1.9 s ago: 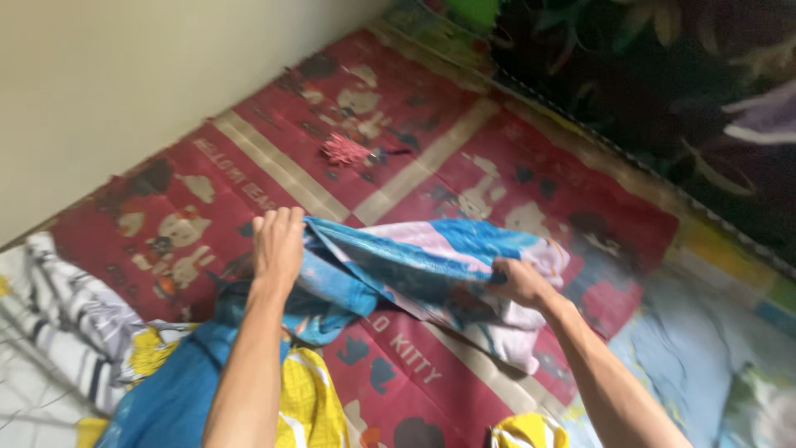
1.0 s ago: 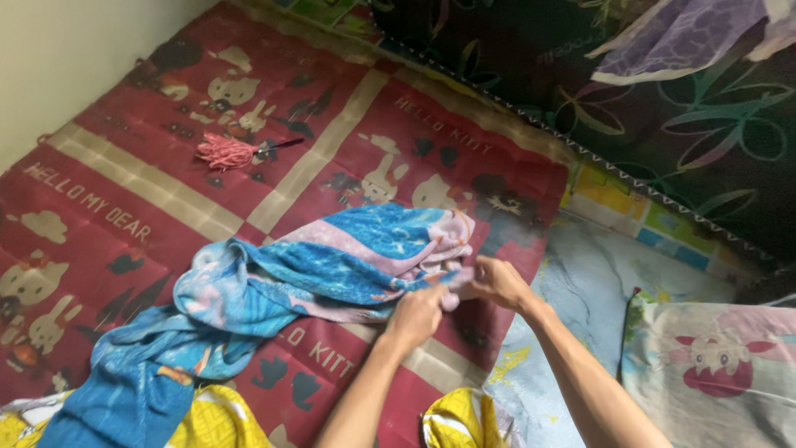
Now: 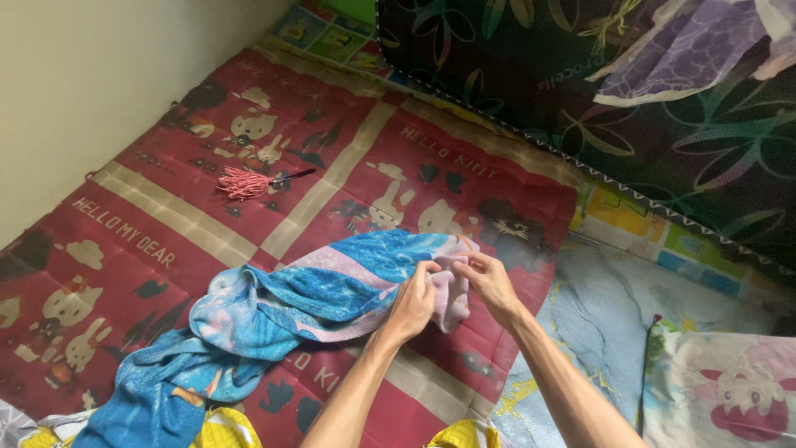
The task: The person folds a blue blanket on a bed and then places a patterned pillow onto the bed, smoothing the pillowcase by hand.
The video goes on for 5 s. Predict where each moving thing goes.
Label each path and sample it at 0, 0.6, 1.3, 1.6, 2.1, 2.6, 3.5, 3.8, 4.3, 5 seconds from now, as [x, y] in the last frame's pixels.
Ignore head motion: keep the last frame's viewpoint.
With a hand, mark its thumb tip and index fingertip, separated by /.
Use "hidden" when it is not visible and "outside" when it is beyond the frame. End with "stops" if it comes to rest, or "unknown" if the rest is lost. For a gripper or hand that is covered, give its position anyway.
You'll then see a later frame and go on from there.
blue and pink patterned blanket: [298, 305] [279, 316] [249, 319] [268, 314] [151, 364] [100, 421] outside outside outside outside
left hand: [432, 284]/[434, 267] [429, 267]/[421, 260] [340, 221]/[338, 217] [194, 204]/[189, 199] outside outside outside outside outside outside
right hand: [457, 265]/[451, 261] [434, 259]/[426, 255] [406, 288]/[406, 268] [396, 274]/[399, 262] [318, 227]/[308, 211] [188, 257]/[188, 244] outside/[8, 261] outside outside outside

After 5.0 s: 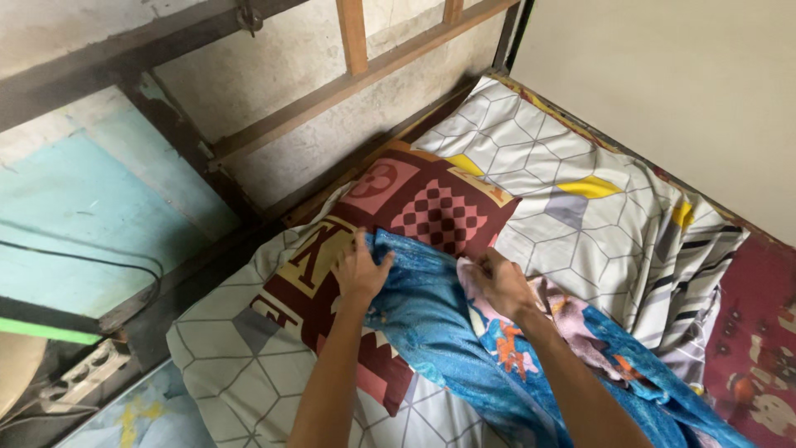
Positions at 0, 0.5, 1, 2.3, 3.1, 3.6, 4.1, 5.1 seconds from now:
blue and pink patterned blanket: [510, 355] [547, 367] [613, 406] outside outside outside outside outside
left hand: [391, 255]/[362, 228] [453, 245]/[453, 223] [576, 247]/[586, 233] outside outside outside outside outside
right hand: [468, 269]/[478, 265] [537, 273]/[539, 271] [754, 334]/[757, 327] outside outside outside outside outside

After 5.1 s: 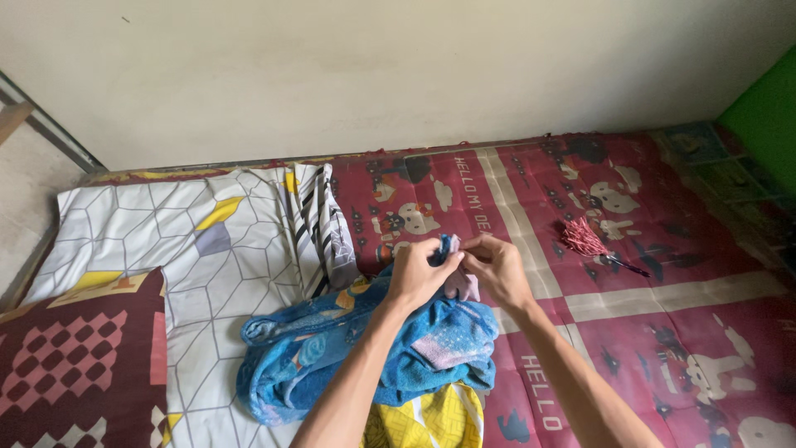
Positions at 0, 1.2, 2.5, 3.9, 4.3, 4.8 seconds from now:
blue and pink patterned blanket: [398, 346] [428, 323] [459, 236] [419, 323] [422, 321] [429, 309]
left hand: [457, 255]/[452, 257] [470, 268]/[456, 263] [437, 143]/[430, 118] [413, 248]/[410, 244] [402, 284]/[397, 242] [416, 310]/[406, 305]
right hand: [461, 254]/[456, 247] [542, 203]/[552, 198] [682, 130]/[693, 130] [431, 271]/[426, 233] [453, 249]/[453, 239] [481, 241]/[482, 233]

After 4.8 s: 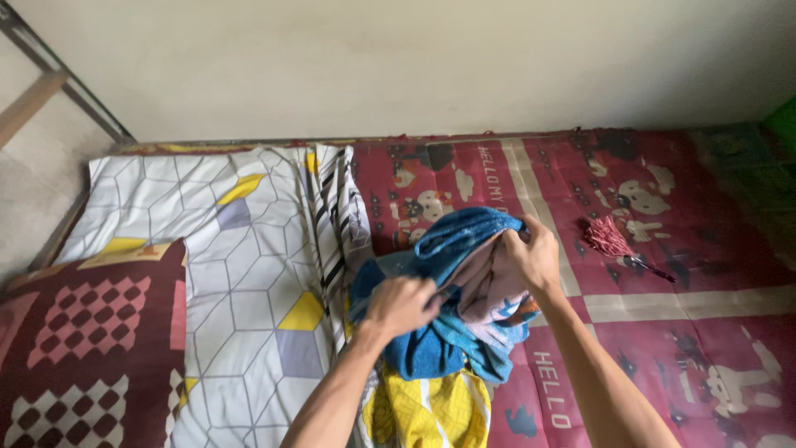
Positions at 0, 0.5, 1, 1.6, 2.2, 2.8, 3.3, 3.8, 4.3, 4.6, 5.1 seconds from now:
blue and pink patterned blanket: [450, 299] [447, 297] [448, 300] [450, 295] [454, 289] [454, 285] [450, 293] [463, 299] [457, 288] [449, 304] [452, 280]
left hand: [436, 298]/[427, 292] [426, 291]/[415, 271] [429, 302]/[419, 281] [410, 277]/[404, 274] [418, 289]/[417, 277] [430, 291]/[425, 286] [433, 267]/[427, 270] [439, 277]/[445, 272] [400, 301]/[394, 309] [440, 260]/[442, 201] [417, 205]/[416, 190]
right hand: [510, 234]/[511, 226] [503, 237]/[508, 229] [498, 250]/[501, 237] [520, 236]/[526, 218] [524, 237]/[527, 214] [526, 233]/[527, 211] [518, 237]/[521, 214] [526, 224]/[539, 206] [520, 227]/[526, 200] [477, 252]/[473, 218] [523, 235]/[529, 201]

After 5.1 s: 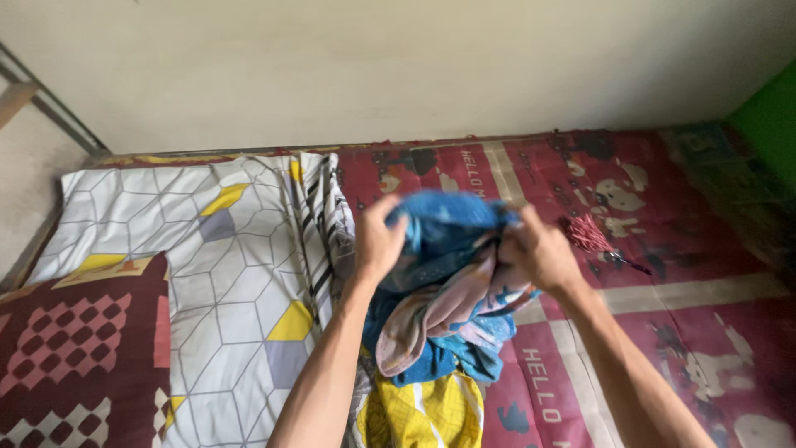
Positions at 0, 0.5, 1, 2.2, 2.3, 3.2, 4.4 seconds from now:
blue and pink patterned blanket: [442, 286] [459, 278] [465, 279] [439, 306] [442, 307] [438, 294] [430, 309]
left hand: [403, 214]/[402, 199] [331, 214]/[321, 208] [366, 202]/[352, 207] [451, 361]/[424, 330] [453, 340]/[423, 317] [472, 329]/[455, 326] [388, 265]/[385, 257]
right hand: [509, 239]/[513, 205] [653, 203]/[655, 196] [666, 187]/[672, 179] [486, 311]/[473, 296] [498, 264]/[490, 263] [512, 217]/[503, 218] [470, 278]/[468, 272]

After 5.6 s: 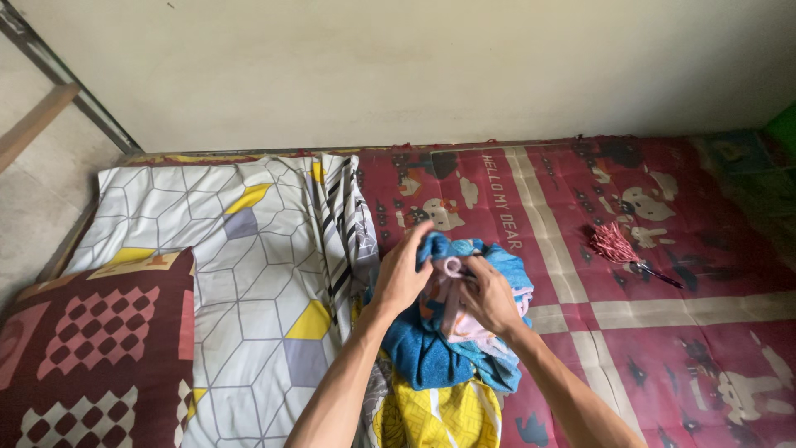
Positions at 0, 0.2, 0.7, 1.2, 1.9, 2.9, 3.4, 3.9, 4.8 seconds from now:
blue and pink patterned blanket: [450, 314] [450, 319] [450, 319] [460, 310] [480, 257] [493, 222] [492, 245] [655, 96] hidden
left hand: [431, 260]/[428, 230] [436, 256]/[434, 236] [453, 265]/[452, 256] [436, 224]/[432, 213] [340, 144]/[337, 144] [329, 108]/[325, 100] [407, 128]/[400, 123] outside unknown
right hand: [461, 283]/[460, 268] [454, 281]/[459, 276] [458, 263]/[457, 272] [509, 282]/[507, 250] [720, 238]/[728, 230] [791, 142]/outside [681, 191]/[681, 178] outside unknown

